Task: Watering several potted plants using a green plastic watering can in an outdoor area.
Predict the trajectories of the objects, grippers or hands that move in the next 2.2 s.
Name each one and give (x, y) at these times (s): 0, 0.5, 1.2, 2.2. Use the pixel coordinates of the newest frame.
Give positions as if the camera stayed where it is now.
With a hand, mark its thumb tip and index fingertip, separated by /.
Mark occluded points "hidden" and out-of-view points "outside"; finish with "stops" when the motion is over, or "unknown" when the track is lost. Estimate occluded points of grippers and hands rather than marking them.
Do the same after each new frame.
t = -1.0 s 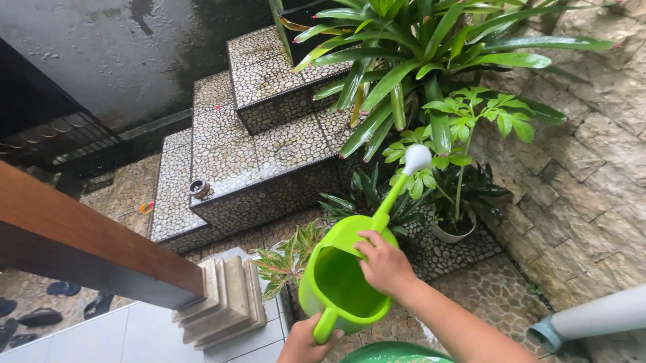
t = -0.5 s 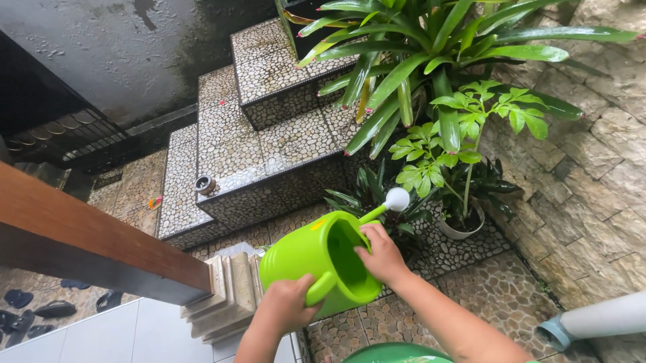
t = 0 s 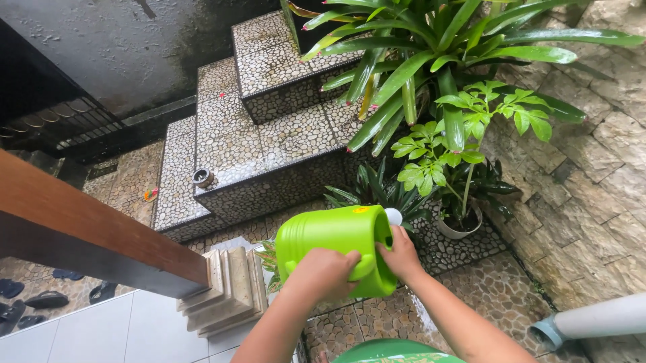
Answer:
green plastic watering can: (336, 250) (333, 255) (272, 295) (199, 302)
left hand: (356, 283)/(344, 270) (342, 287)/(333, 272) (263, 332)/(254, 331) (201, 336)/(196, 319)
right hand: (377, 243)/(381, 230) (372, 240)/(374, 226) (291, 267)/(288, 248) (244, 285)/(247, 266)

